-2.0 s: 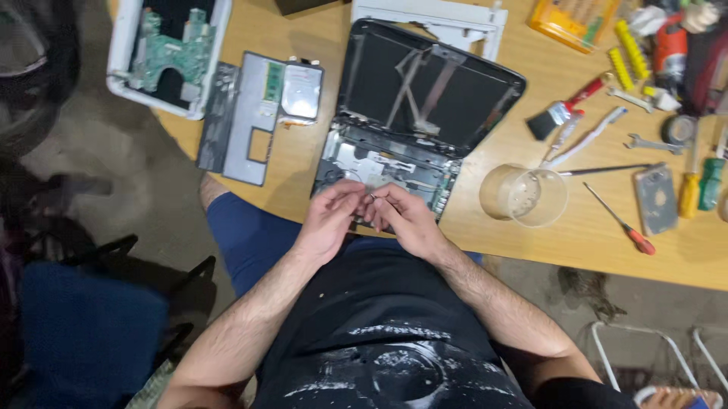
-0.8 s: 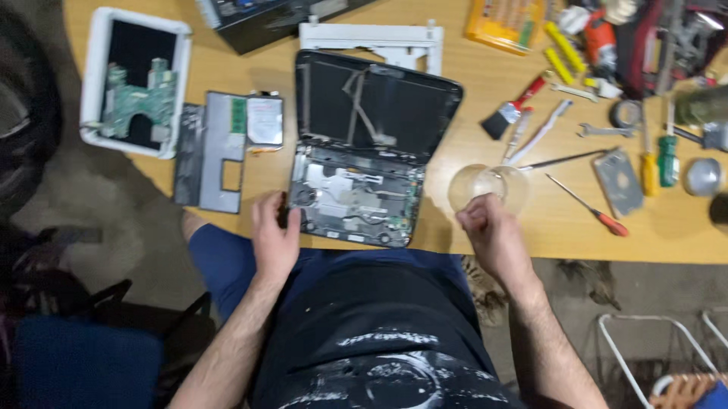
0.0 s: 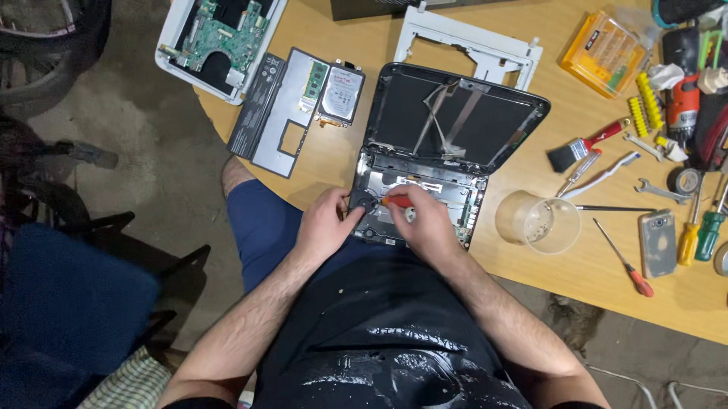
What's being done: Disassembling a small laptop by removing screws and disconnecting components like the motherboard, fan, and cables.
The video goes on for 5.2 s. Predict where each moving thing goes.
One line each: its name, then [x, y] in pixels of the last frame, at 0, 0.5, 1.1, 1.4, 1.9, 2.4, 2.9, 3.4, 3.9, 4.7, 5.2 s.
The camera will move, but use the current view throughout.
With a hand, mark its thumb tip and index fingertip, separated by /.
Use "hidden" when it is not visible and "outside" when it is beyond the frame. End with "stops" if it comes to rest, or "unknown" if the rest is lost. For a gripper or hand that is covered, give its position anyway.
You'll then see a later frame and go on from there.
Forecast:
small red-orange screwdriver: [396, 201] [379, 192] [376, 194] [371, 190] hidden hidden hidden hidden hidden hidden hidden
left hand: [360, 211]/[349, 195] [361, 203]/[350, 191] [361, 203]/[349, 191] [361, 205]/[354, 190] [362, 222]/[370, 203] [359, 222]/[370, 204] [362, 233]/[368, 207] stops
right hand: [388, 206]/[387, 195] [374, 193]/[369, 188] [373, 195]/[368, 192] [372, 195]/[369, 187] [357, 185]/[362, 178] [359, 188]/[358, 173] [360, 199]/[347, 182] [359, 199]/[355, 183] [353, 194]/[353, 176] [360, 189]/[349, 176] [355, 191]/[360, 171]

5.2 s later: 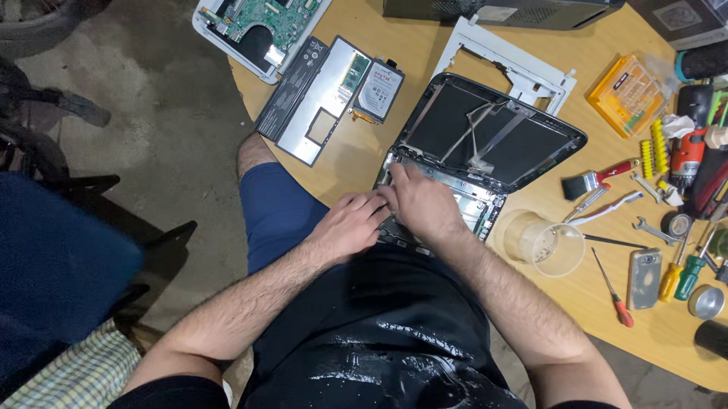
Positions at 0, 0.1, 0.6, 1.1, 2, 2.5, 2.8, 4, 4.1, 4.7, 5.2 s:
small red-orange screwdriver: hidden hidden hidden hidden hidden hidden hidden [448, 227] [447, 227] [480, 240] [527, 257]
left hand: [378, 231]/[388, 209] [378, 232]/[389, 208] [378, 231]/[389, 208] [378, 231]/[388, 209] [377, 231]/[388, 208] [378, 231]/[387, 210] [378, 232]/[390, 207] [419, 219]/[425, 214] [421, 219]/[427, 215] [461, 241]/[461, 240] [484, 260]/[483, 260]
right hand: [386, 190]/[392, 171] [391, 188]/[395, 178] [390, 191]/[384, 175] [390, 200]/[382, 176] [390, 196]/[385, 180] [385, 191]/[388, 171] [394, 190]/[385, 175] [443, 225]/[444, 218] [444, 226]/[443, 219] [464, 240]/[468, 242] [517, 258]/[516, 257]

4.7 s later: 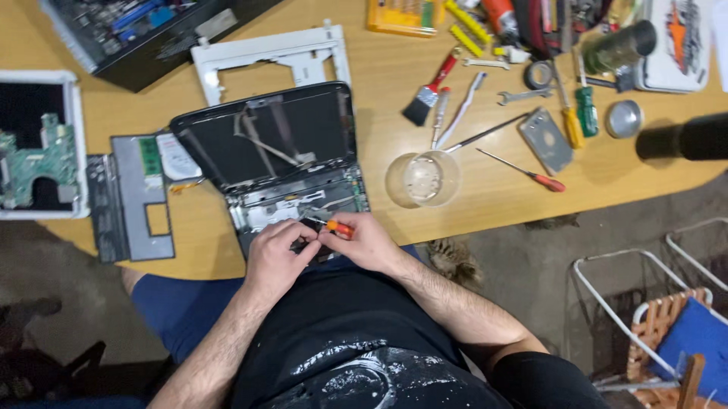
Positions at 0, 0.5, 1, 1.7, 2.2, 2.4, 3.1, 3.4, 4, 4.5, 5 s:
small red-orange screwdriver: [334, 226] [397, 206] [441, 175] [300, 218] [294, 218] [294, 219] [286, 217] hidden hidden hidden hidden
left hand: [319, 238]/[315, 239] [341, 244]/[339, 245] [301, 253]/[291, 260] [279, 245]/[278, 227] [281, 243]/[282, 224] [279, 241]/[281, 224] [278, 242]/[281, 222] [276, 242]/[281, 224] stops
right hand: [319, 236]/[324, 235] [386, 215]/[390, 212] [426, 178]/[433, 175] [300, 224]/[296, 215] [294, 223]/[292, 216] [294, 225]/[291, 218] [282, 218]/[288, 215] [263, 215]/[266, 211] [262, 222]/[261, 219] [269, 224]/[262, 214] [271, 214]/[278, 205]

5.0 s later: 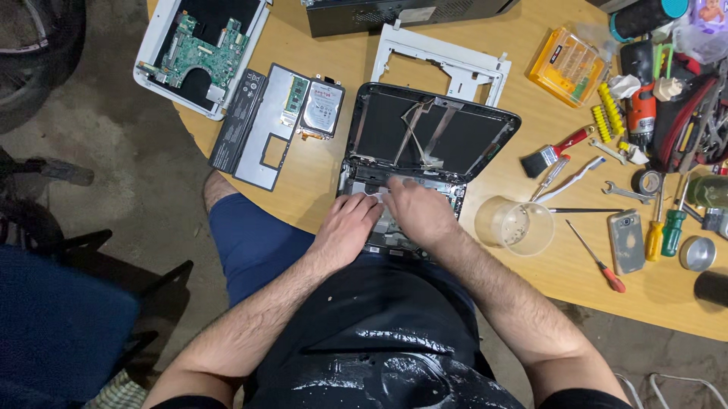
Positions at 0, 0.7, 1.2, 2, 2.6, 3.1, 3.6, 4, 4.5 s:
small red-orange screwdriver: hidden hidden hidden [427, 216] [432, 233] [462, 246] [478, 254] [546, 249] [459, 239]
left hand: [374, 218]/[383, 209] [375, 218]/[382, 209] [374, 218]/[383, 208] [378, 226]/[382, 204] [399, 221]/[402, 217] [433, 229]/[435, 237] [444, 241]/[453, 241] [416, 226]/[425, 220] [360, 195]/[356, 208]
right hand: [388, 197]/[393, 191] [380, 202]/[376, 195] [386, 206]/[384, 191] [418, 219]/[417, 210] [422, 238]/[431, 228] [436, 240]/[442, 237] [465, 243]/[469, 243] [536, 239]/[540, 239] [454, 245]/[452, 232]

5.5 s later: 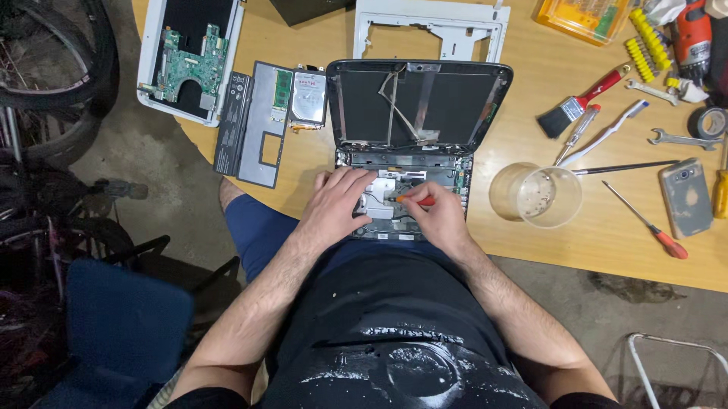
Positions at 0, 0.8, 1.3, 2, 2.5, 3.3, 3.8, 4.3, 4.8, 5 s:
small red-orange screwdriver: [412, 199] [427, 214] [424, 227] [423, 238] [398, 236] [407, 219] [413, 217] [497, 197] [473, 212] [468, 214]
cooling fan with metal heatsink plate: [375, 199] [353, 198] [373, 221] [374, 221] [356, 212] [259, 48] [266, 35] stops
open black laptop chassis: [405, 151] [405, 151] [405, 151] [405, 151] [405, 151] [405, 151] [405, 151] [405, 151] [393, 149] [388, 146]
left hand: [365, 221]/[374, 176] [353, 230]/[351, 167] [362, 262]/[379, 187] [359, 210]/[365, 228] [336, 226]/[334, 235] [262, 76]/[273, 73] [283, 98]/[289, 108] [336, 184]/[328, 181] [325, 187]/[320, 182] [319, 184]/[314, 179]
right hand: [404, 202]/[414, 202] [429, 220]/[432, 211] [402, 237]/[405, 239] [415, 230]/[407, 214] [391, 220]/[381, 207] [403, 216]/[399, 183] [409, 219]/[400, 197] [483, 188]/[478, 188] [462, 208]/[456, 197] [458, 210]/[452, 196]

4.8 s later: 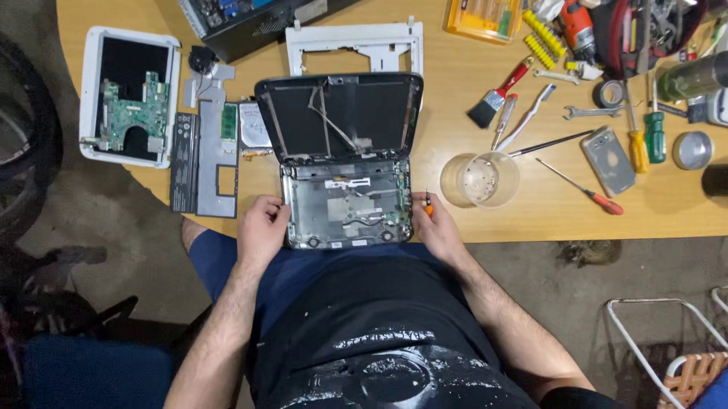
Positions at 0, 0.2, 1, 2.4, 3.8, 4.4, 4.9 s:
small red-orange screwdriver: [429, 208] [424, 211] [422, 218] [403, 229] stops
left hand: [286, 208]/[281, 205] [280, 207]/[274, 203] [368, 219]/[369, 212] stops
right hand: [418, 206]/[411, 198] [415, 208]/[407, 196] [413, 218]/[422, 205] [384, 223]/[397, 224] stops

